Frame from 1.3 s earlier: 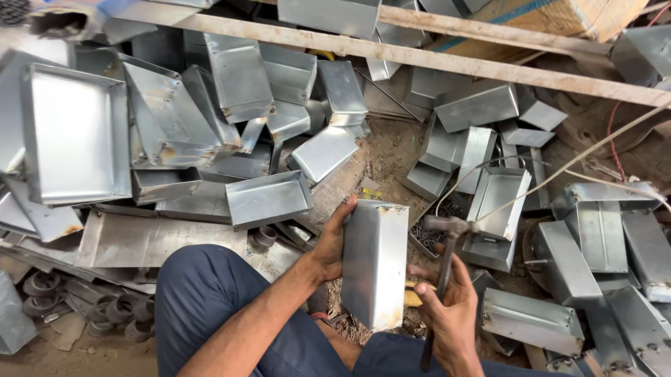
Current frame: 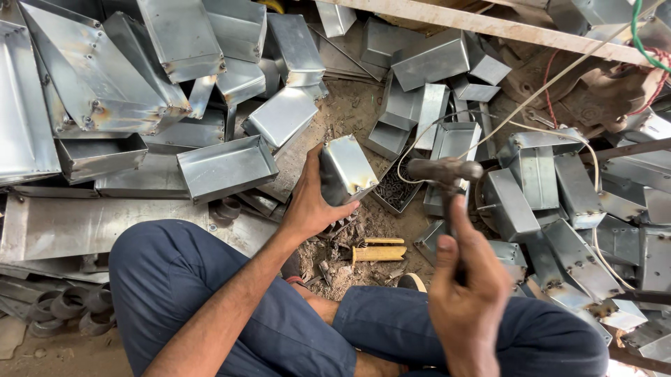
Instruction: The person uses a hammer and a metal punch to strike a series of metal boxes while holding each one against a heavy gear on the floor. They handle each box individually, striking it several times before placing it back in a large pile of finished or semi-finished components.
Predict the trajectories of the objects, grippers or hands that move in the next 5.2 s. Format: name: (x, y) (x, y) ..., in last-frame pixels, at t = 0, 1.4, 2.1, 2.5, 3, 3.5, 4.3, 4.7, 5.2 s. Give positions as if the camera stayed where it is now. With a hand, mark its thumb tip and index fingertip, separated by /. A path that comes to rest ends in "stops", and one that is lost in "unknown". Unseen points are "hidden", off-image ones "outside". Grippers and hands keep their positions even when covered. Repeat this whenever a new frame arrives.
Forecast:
ball-peen hammer: (449, 204) (406, 151) (427, 149) (376, 207) (417, 212) (439, 240) (450, 243) (450, 223) (432, 235)
welded sheet-metal box: (347, 171) (347, 169) (347, 170) (344, 171) (339, 171) (317, 164) (382, 205) (400, 248) (345, 164)
left hand: (358, 205)/(320, 141) (357, 206)/(317, 142) (358, 207)/(319, 142) (356, 207)/(318, 142) (353, 202)/(317, 143) (305, 155)/(316, 156) (369, 205)/(343, 174) (384, 285)/(412, 204) (357, 198)/(325, 138)
right hand: (441, 238)/(455, 199) (409, 184)/(409, 143) (421, 185)/(429, 141) (389, 249)/(384, 204) (410, 241)/(425, 204) (448, 238)/(427, 228) (418, 238)/(436, 234) (405, 271)/(438, 233) (433, 266)/(439, 232)

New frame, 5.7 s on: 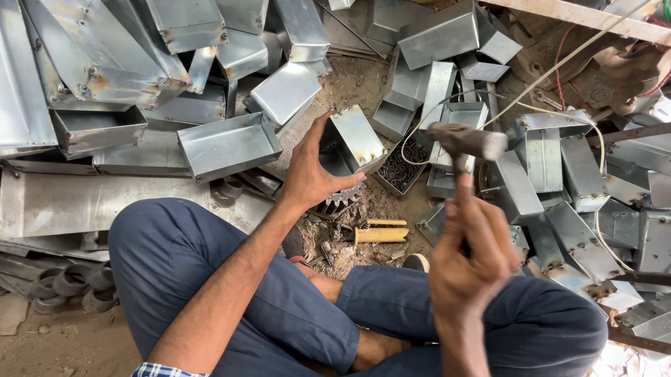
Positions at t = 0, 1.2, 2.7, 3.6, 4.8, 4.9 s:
ball-peen hammer: (461, 173) (384, 180) (425, 150) (407, 192) (398, 196) (398, 196)
welded sheet-metal box: (351, 143) (348, 145) (353, 135) (309, 112) (226, 97) (226, 98)
left hand: (362, 178)/(331, 111) (363, 181)/(328, 114) (359, 176)/(317, 108) (318, 127)/(286, 110) (238, 127)/(186, 79) (237, 127)/(185, 78)
right hand: (449, 208)/(457, 183) (395, 215)/(393, 182) (421, 186)/(434, 145) (405, 210)/(415, 185) (393, 213)/(405, 190) (392, 213)/(405, 189)

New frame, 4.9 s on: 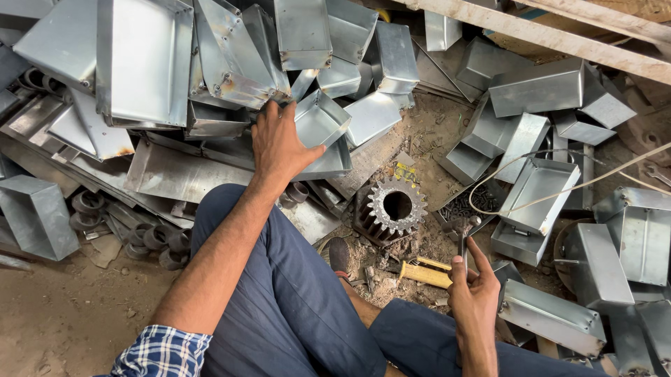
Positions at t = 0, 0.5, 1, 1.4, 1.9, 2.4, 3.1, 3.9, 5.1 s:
left hand: (322, 149)/(291, 102) (325, 147)/(290, 105) (326, 144)/(290, 104) (326, 143)/(290, 104) (326, 143)/(290, 104) (325, 143)/(290, 103) (325, 143)/(289, 104) (326, 144)/(288, 101) (340, 143)/(288, 115)

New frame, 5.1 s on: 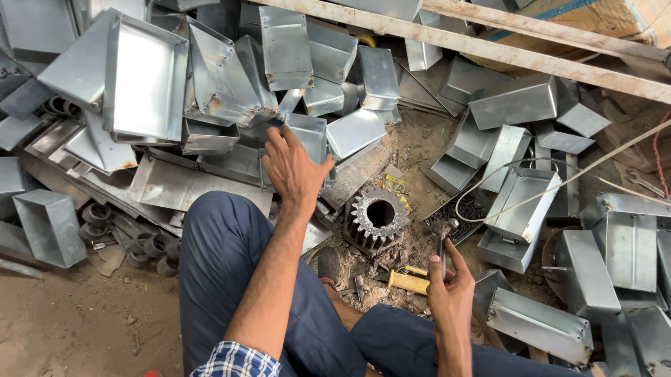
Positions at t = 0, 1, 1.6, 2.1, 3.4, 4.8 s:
ball-peen hammer: (443, 249) (443, 250) (389, 244) (387, 333) (411, 298) (413, 298)
welded sheet-metal box: (304, 145) (320, 185) stops
welded sheet-metal box: (652, 340) (652, 340) (652, 340) (652, 340) outside outside
left hand: (331, 158)/(282, 132) (337, 152)/(287, 117) (427, 330)/(450, 304) (438, 326)/(476, 290) (422, 253)/(423, 229) (419, 243)/(420, 222)
right hand: (433, 257)/(448, 241) (433, 259)/(448, 244) (388, 264)/(402, 247) (395, 265)/(411, 252) outside outside

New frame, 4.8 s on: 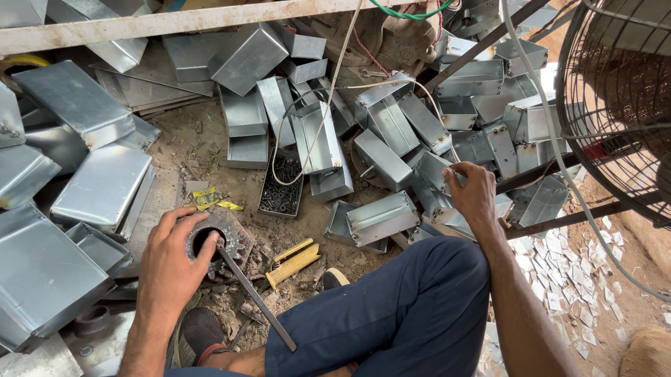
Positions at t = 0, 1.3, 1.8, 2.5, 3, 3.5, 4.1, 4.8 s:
ball-peen hammer: (250, 288) (252, 287) (252, 286) (249, 288) (251, 287) (232, 294) (234, 307) (240, 268)
welded sheet-metal box: (437, 175) (452, 162) (451, 156) (450, 151) (447, 153) (396, 170) (133, 248) (108, 236)
left hand: (216, 237)/(203, 216) (214, 235)/(203, 215) (213, 235)/(202, 214) (211, 237)/(202, 218) (212, 236)/(202, 215) (203, 230)/(195, 209) (175, 226)/(161, 207) (112, 207)/(152, 205)
right hand: (445, 171)/(451, 168) (460, 145)/(464, 145) (472, 125)/(474, 130) (481, 114)/(475, 140) (467, 119)/(467, 144) (452, 132)/(442, 150) (265, 226)/(251, 230) (224, 278)/(234, 262)

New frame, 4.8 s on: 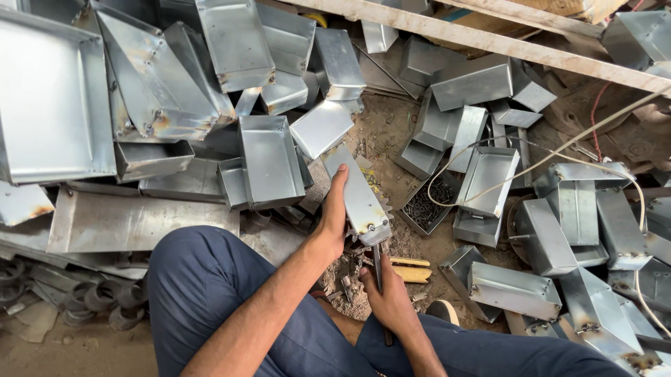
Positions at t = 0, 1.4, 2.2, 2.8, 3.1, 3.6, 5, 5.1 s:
ball-peen hammer: (377, 267) (379, 267) (381, 267) (379, 261) (380, 261) (380, 264) (465, 236) (484, 235)
welded sheet-metal box: (358, 195) (361, 197) (371, 195) (372, 189) (375, 187) (364, 183) (385, 189) (383, 189)
left hand: (345, 170)/(351, 180) (351, 176)/(348, 183) (373, 190)/(355, 150) (379, 201)/(350, 145) (382, 203)/(350, 143) (372, 191)/(340, 141) (392, 224)/(368, 161) (392, 225)/(369, 161)
right hand: (366, 267)/(375, 259) (372, 265)/(380, 254) (373, 266)/(385, 252) (376, 265)/(385, 253) (375, 266)/(386, 253) (370, 267)/(383, 255) (455, 273)/(473, 228) (473, 278)/(495, 231)

